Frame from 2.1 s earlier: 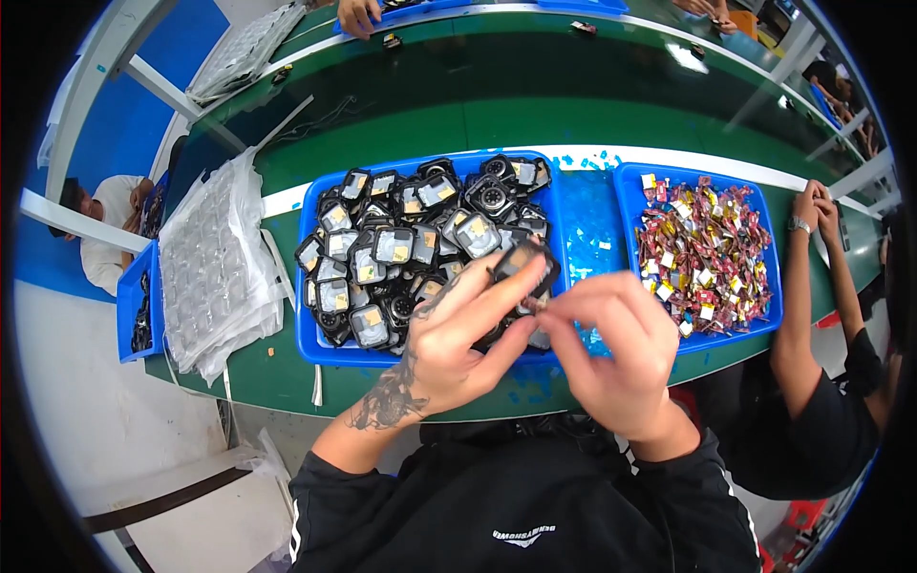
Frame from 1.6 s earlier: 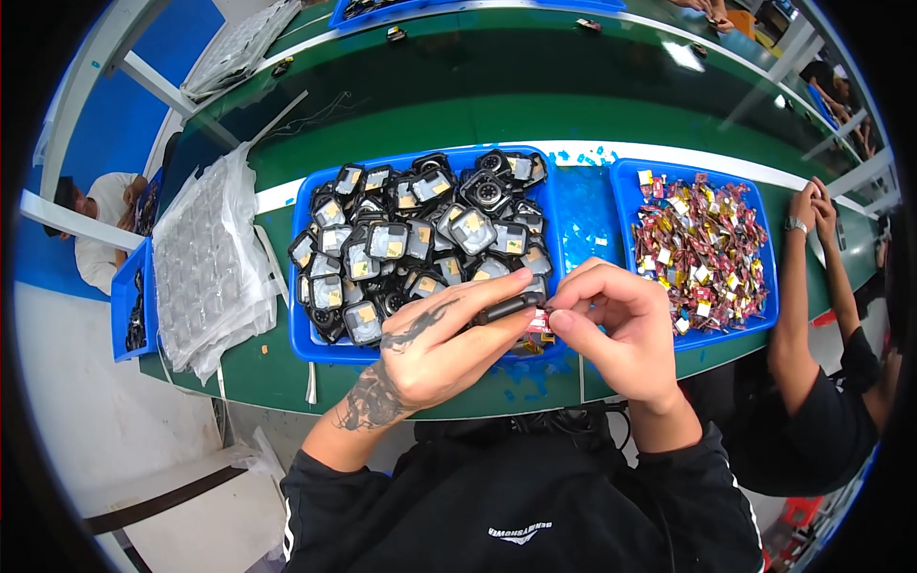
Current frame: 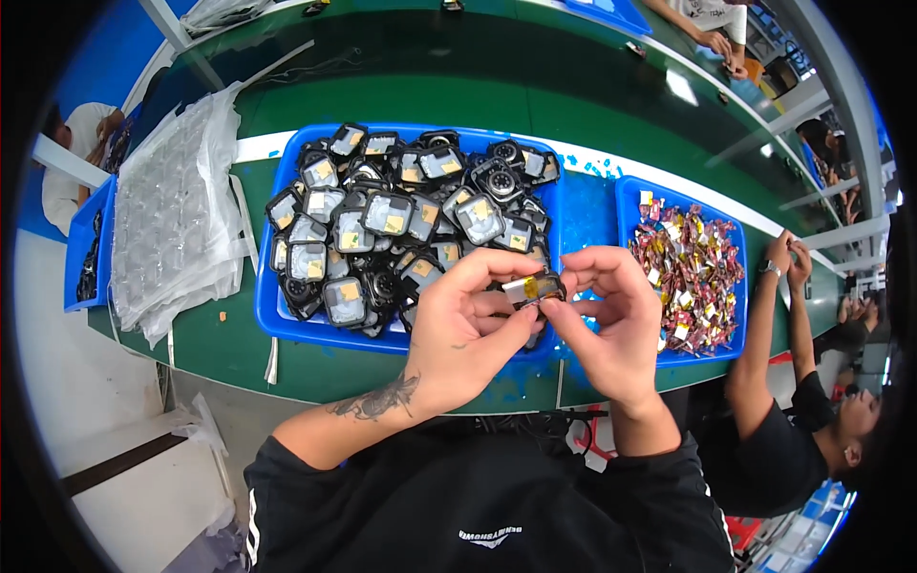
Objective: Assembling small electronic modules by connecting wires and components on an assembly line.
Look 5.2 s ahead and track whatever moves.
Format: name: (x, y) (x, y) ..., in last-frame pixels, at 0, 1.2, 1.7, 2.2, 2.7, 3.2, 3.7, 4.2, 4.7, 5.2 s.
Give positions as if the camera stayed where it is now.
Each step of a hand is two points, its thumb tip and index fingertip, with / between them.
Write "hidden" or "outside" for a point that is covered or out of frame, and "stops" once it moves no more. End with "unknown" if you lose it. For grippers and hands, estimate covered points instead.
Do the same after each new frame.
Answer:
black watch case with red circuit board: (542, 289) (633, 128) stops
black square watch case: hidden hidden (504, 201) (518, 236) (527, 261) (600, 248) (570, 276) (551, 276) (540, 273) (547, 292)
red circuit board with wired battery: hidden hidden hidden hidden (739, 242) (686, 306) (592, 313) (586, 311) (575, 290) (580, 305)
left hand: (532, 320)/(535, 262) (392, 120)/(406, 48) (526, 207)/(517, 169) (616, 326)/(639, 298) (540, 303)/(558, 285) (628, 338)/(632, 280) (597, 336)/(597, 309) (578, 324)/(582, 309) (560, 285)/(574, 288) (571, 308)/(580, 290)
right hand: (547, 301)/(568, 256) (443, 157)/(447, 142) (695, 239)/(698, 234) (713, 241)/(713, 236) (744, 241)/(750, 241) (695, 286)/(712, 282) (597, 304)/(613, 290) (589, 303)/(603, 295) (604, 288)/(599, 262) (584, 310)/(590, 295)

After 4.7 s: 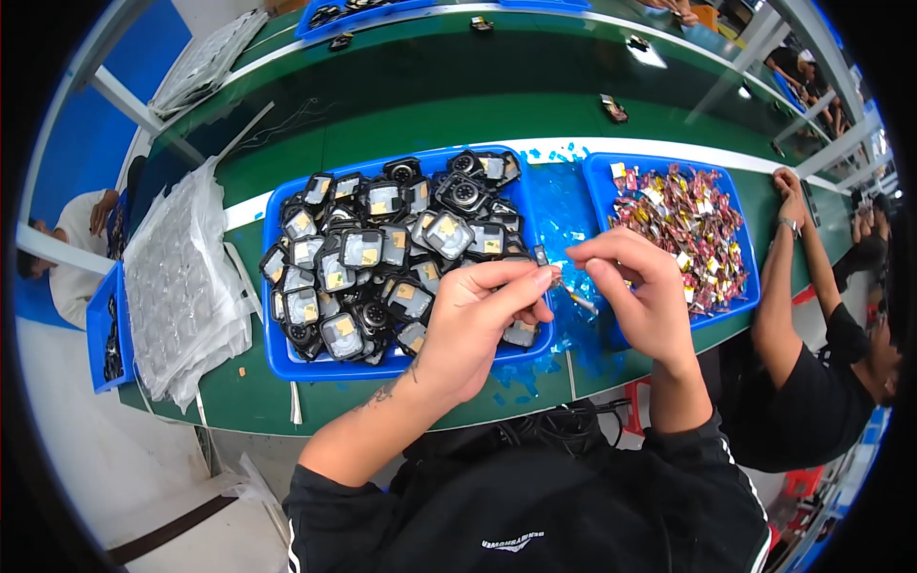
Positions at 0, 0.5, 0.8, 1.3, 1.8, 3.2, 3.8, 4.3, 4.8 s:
black square watch case: (519, 272) (530, 290) (505, 255) (537, 255) (549, 263) (542, 264) (547, 293) (540, 298) (544, 286)
red circuit board with wired battery: (559, 281) (566, 295) (603, 283) (555, 300) (559, 310) (564, 300) (564, 322) (544, 316) (543, 312)
left hand: (539, 280)/(557, 280) (557, 300)/(565, 280) (505, 266)/(500, 216) (526, 276)/(524, 236) (533, 299)/(535, 250) (514, 292)/(514, 240) (537, 319)/(564, 291) (542, 330)/(550, 308) (539, 331)/(557, 285)
right hand: (590, 272)/(578, 247) (569, 299)/(572, 283) (605, 286)/(617, 258) (559, 290)/(560, 274) (554, 286)/(556, 274) (594, 273)/(603, 241) (579, 319)/(578, 307) (577, 312)/(591, 285) (566, 310)/(586, 281)

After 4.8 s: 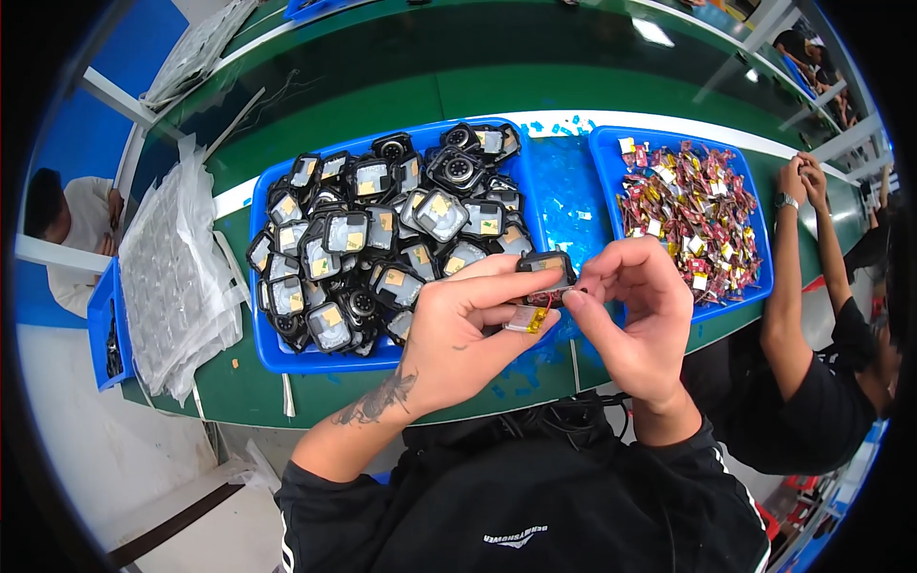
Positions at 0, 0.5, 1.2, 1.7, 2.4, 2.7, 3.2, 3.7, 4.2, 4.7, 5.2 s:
black square watch case: (546, 271) (543, 276) (519, 247) (520, 243) (527, 263) (541, 279) (532, 295) (524, 299) (544, 319) (559, 333) (573, 347)
red circuit board with wired battery: (545, 301) (536, 291) (524, 264) (520, 271) (534, 274) (550, 286) (533, 298) (513, 306) (540, 330) (550, 366) (570, 377)
left hand: (541, 321)/(560, 270) (533, 310)/(536, 230) (525, 288)/(506, 222) (523, 287)/(505, 214) (516, 283)/(530, 266) (528, 298)/(541, 283) (520, 309)/(534, 291) (512, 317)/(520, 301) (537, 339)/(537, 330) (551, 372)/(554, 361) (571, 394)/(571, 369)
right hand: (570, 298)/(593, 267) (550, 288)/(572, 239) (549, 259)/(553, 246) (541, 277)/(541, 252) (549, 290)/(553, 277) (558, 306)/(560, 294) (548, 315)/(552, 305) (569, 326)/(581, 314) (568, 344)/(572, 332) (588, 377)/(585, 380) (614, 345)/(614, 339)

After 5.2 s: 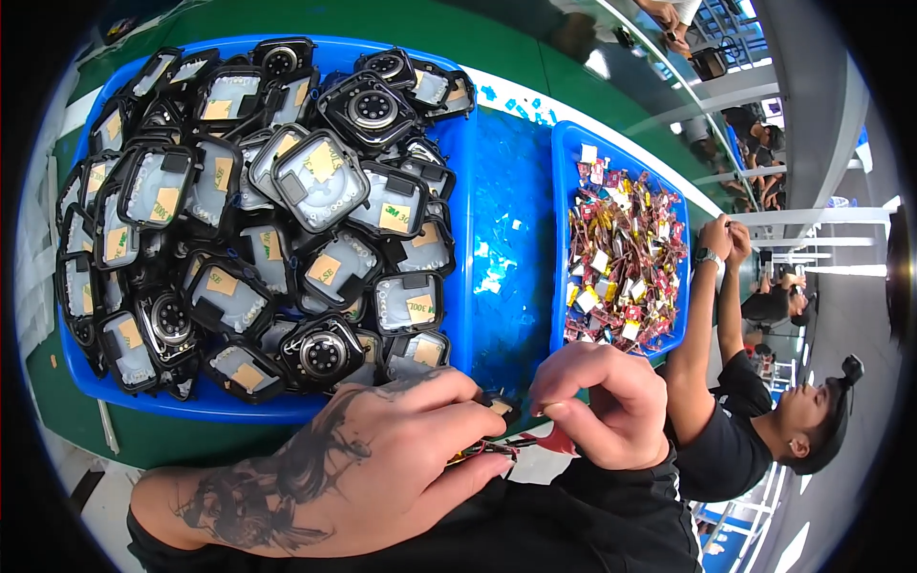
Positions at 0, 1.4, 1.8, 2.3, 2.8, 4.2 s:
black square watch case: (494, 407) (462, 382) (465, 371) (453, 348) (470, 354) (500, 381)
red circuit board with wired battery: (490, 448) hidden hidden (455, 385) (494, 400) (494, 413)
left hand: (492, 472)/(491, 437) (439, 429)/(450, 414) (441, 419)/(452, 397) (417, 382)/(452, 342) (454, 408)/(468, 383) (463, 422)/(469, 409)
right hand: (546, 405)/(550, 399) (512, 437)/(527, 414) (500, 420)/(512, 409) (489, 424)/(501, 416) (540, 391)/(531, 381) (534, 406)/(536, 400)

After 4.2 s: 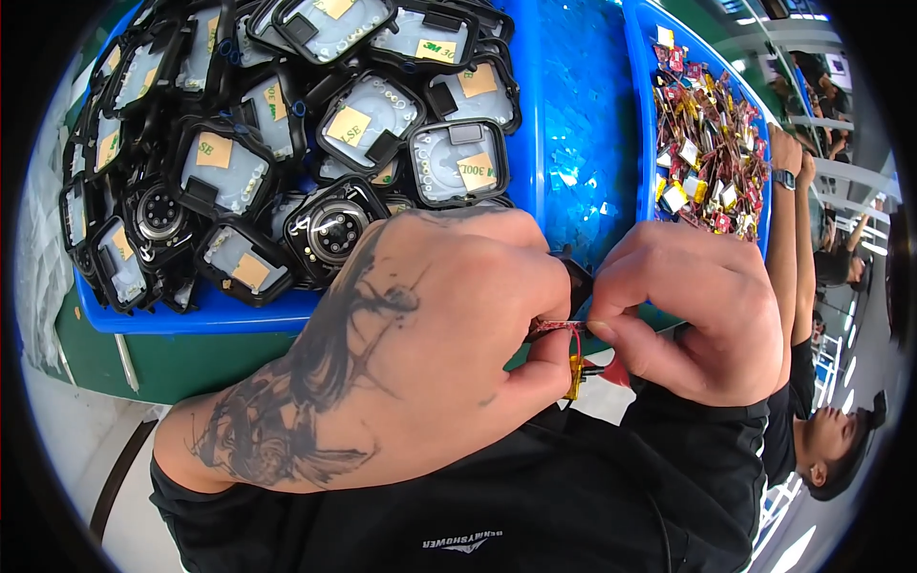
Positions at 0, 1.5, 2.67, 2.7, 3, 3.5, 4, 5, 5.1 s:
black square watch case: (570, 284) (550, 277) (583, 271) (586, 277) (643, 282) (833, 330) (824, 320) outside outside
red circuit board with wired battery: (560, 327) (558, 311) (601, 312) (605, 317) (660, 326) (831, 393) (830, 406) outside outside
left hand: (522, 336)/(530, 319) (528, 326)/(530, 308) (541, 329)/(556, 306) (541, 332)/(556, 308) (537, 316)/(558, 293) (536, 287)/(590, 180) (556, 275)/(597, 127) unknown
right hand: (609, 322)/(614, 313) (597, 310)/(609, 298) (607, 314)/(620, 294) (608, 314)/(620, 295) (597, 320)/(614, 273) (592, 274)/(647, 248) (574, 259)/(632, 169) outside outside

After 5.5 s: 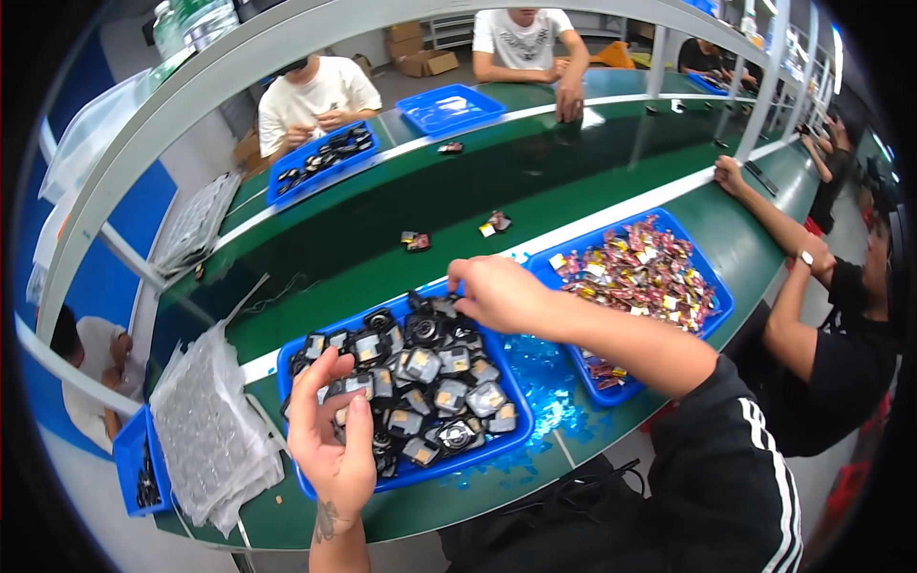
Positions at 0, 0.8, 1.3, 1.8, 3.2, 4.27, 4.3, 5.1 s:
black square watch case: hidden (457, 367) (469, 384) (485, 404) (481, 412) (476, 378) (473, 379) (489, 384)
red circuit board with wired battery: hidden (575, 266) (570, 365) (520, 413) (521, 416) (520, 392) (511, 393) hidden
left hand: (355, 400)/(327, 350) (459, 375)/(452, 334) (513, 409)/(513, 373) (490, 398)/(503, 393) (516, 420)/(507, 410) (484, 403)/(470, 353) (480, 402)/(460, 345) (490, 413)/(486, 360)
right hand: (462, 303)/(457, 287) (580, 265)/(582, 257) (575, 366)/(558, 335) (531, 421)/(522, 376) (520, 403)/(520, 406) (519, 386)/(506, 376) (516, 389)/(501, 379) (497, 392)/(499, 390)

